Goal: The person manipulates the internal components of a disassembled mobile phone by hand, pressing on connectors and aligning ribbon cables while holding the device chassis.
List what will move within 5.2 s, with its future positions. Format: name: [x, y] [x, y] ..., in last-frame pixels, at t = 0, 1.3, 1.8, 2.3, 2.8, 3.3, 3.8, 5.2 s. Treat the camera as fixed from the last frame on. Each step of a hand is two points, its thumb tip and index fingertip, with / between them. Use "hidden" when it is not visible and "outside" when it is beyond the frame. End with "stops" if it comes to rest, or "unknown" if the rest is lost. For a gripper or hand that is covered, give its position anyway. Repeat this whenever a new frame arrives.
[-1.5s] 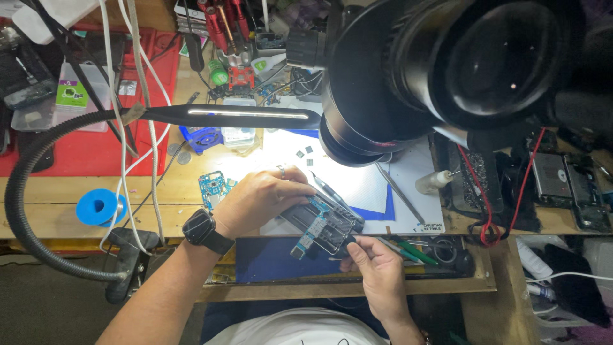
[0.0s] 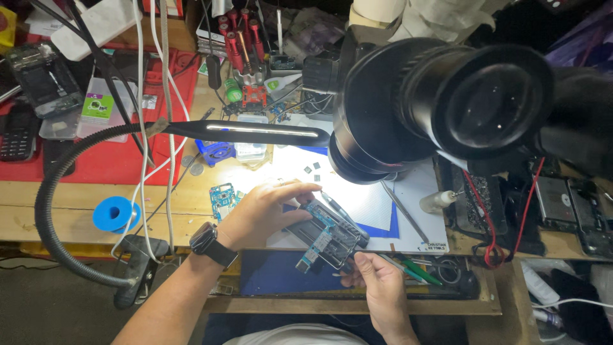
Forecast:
left hand: [307, 218]/[322, 188] [278, 249]/[277, 234] [284, 230]/[287, 219] [289, 228]/[288, 221] [283, 240]/[283, 228] [311, 281]/[299, 255] [306, 271]/[298, 253] [290, 240]/[294, 218]
right hand: [360, 255]/[345, 260] [356, 261]/[350, 256] [355, 262]/[351, 256] [369, 259]/[371, 249] [341, 282]/[366, 256] [314, 289]/[323, 241] [313, 286]/[337, 237] [328, 251]/[326, 215]

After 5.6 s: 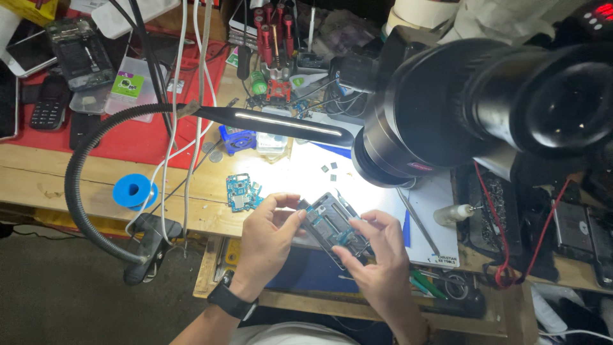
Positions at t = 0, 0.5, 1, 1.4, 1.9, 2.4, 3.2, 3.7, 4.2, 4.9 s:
left hand: [303, 213]/[303, 198] [299, 217]/[301, 197] [310, 227]/[311, 202] [312, 228]/[310, 210] [312, 223]/[310, 212] [312, 222]/[308, 213] [320, 246]/[313, 233] [337, 255]/[328, 244] [331, 259]/[329, 243] [334, 252]/[319, 185]
right hand: [335, 252]/[352, 221] [338, 252]/[356, 229] [346, 258]/[362, 235] [350, 259]/[366, 236] [350, 258]/[367, 237] [351, 257]/[367, 235] [349, 253]/[368, 231] stops

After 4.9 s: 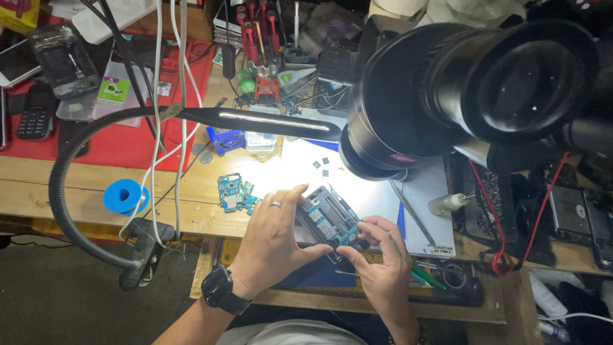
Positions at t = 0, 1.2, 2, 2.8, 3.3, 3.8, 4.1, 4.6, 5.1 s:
long L-shaped blue phone circuit board: [333, 231] [310, 233] [346, 214] [380, 214] stops
grey metal circuit board holder: [329, 220] [325, 224] [329, 224] [332, 224] [335, 224] [323, 229] [325, 231] [324, 237] [326, 238]
left hand: [325, 249]/[306, 183] [330, 255]/[297, 189] [301, 212]/[311, 191] [298, 213]/[296, 207] [301, 211]/[296, 208] [297, 212]/[291, 209] [298, 213]/[293, 213] stops
right hand: [338, 251]/[360, 225] [339, 257]/[355, 223] [356, 241]/[378, 222] [394, 245]/[412, 231] [366, 225]/[371, 215] [314, 200]/[310, 195] [317, 201]/[308, 195] [320, 204]/[307, 198] [320, 208]/[306, 202]

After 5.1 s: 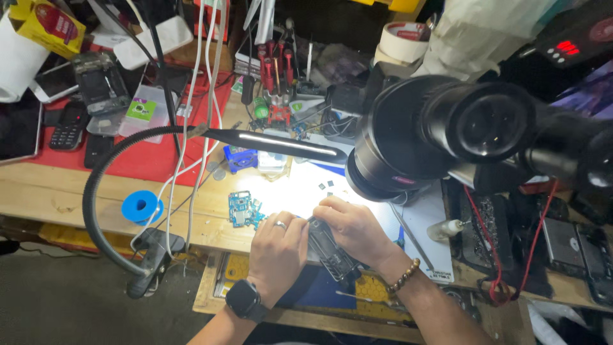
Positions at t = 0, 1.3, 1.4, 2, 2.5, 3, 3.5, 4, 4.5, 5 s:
long L-shaped blue phone circuit board: [399, 241] [399, 241] [399, 241] [399, 241] [399, 241] [399, 241] [399, 241] [399, 241] [399, 241] [386, 225]
grey metal circuit board holder: [331, 250] [328, 246] [329, 247] [331, 246] [334, 240] [329, 242] [330, 246] [329, 242] [337, 239] [338, 238]
left hand: [307, 227]/[303, 226] [307, 245]/[306, 230] [306, 244]/[307, 228] [321, 247]/[310, 230] [306, 237]/[305, 228] [298, 235]/[306, 220] [309, 241]/[304, 220] [321, 256]/[306, 218] stops
right hand: [327, 221]/[314, 215] [311, 224]/[303, 217] [310, 222]/[303, 218] [318, 224]/[311, 215] [345, 224]/[344, 215] [319, 216]/[316, 209] [318, 218]/[312, 207] [320, 217]/[312, 211] [364, 230]/[363, 220] [374, 245]/[391, 233]

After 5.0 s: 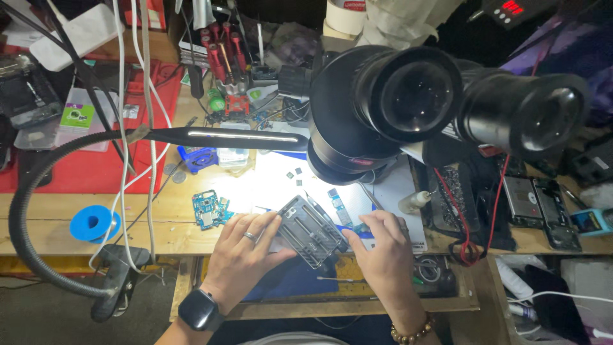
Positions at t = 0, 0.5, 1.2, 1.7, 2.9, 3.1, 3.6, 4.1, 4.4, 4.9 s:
long L-shaped blue phone circuit board: [345, 216] [347, 219] [301, 240] [300, 238] [298, 235] [296, 234] [299, 233] [298, 232] [322, 200] [322, 200]
left hand: [291, 254]/[277, 216] [290, 259]/[275, 214] [274, 231]/[271, 209] [274, 225]/[277, 211] [275, 223]/[277, 216] [275, 213]/[276, 213] [283, 208]/[279, 207] [283, 210]/[278, 208] [284, 210]/[271, 209] [280, 222]/[276, 219]
right hand: [348, 233]/[363, 219] [350, 234]/[360, 227] [312, 264]/[320, 249] [311, 262]/[319, 249] [312, 261]/[320, 247] [316, 261]/[323, 247] [319, 261]/[326, 246] [319, 261]/[326, 246] [344, 240]/[354, 230] [322, 230]/[324, 218]

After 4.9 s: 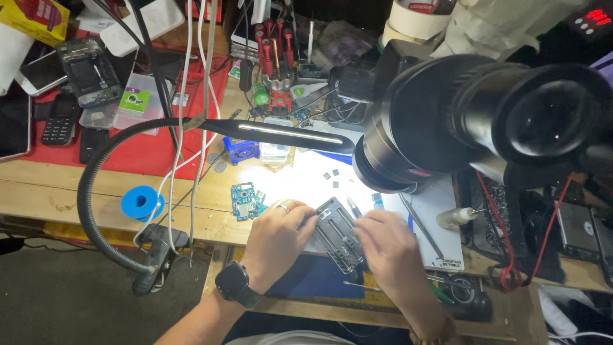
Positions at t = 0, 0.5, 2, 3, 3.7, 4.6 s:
long L-shaped blue phone circuit board: [378, 203] [378, 203] [393, 222] [345, 227] stops
left hand: [314, 222]/[311, 218] [311, 221]/[308, 214] [312, 222]/[308, 210] [314, 225]/[318, 191] [317, 225]/[322, 192] [317, 223]/[328, 203]
right hand: [356, 234]/[360, 222] [326, 219]/[315, 207] [380, 229]/[397, 219] [339, 249]/[350, 238] stops

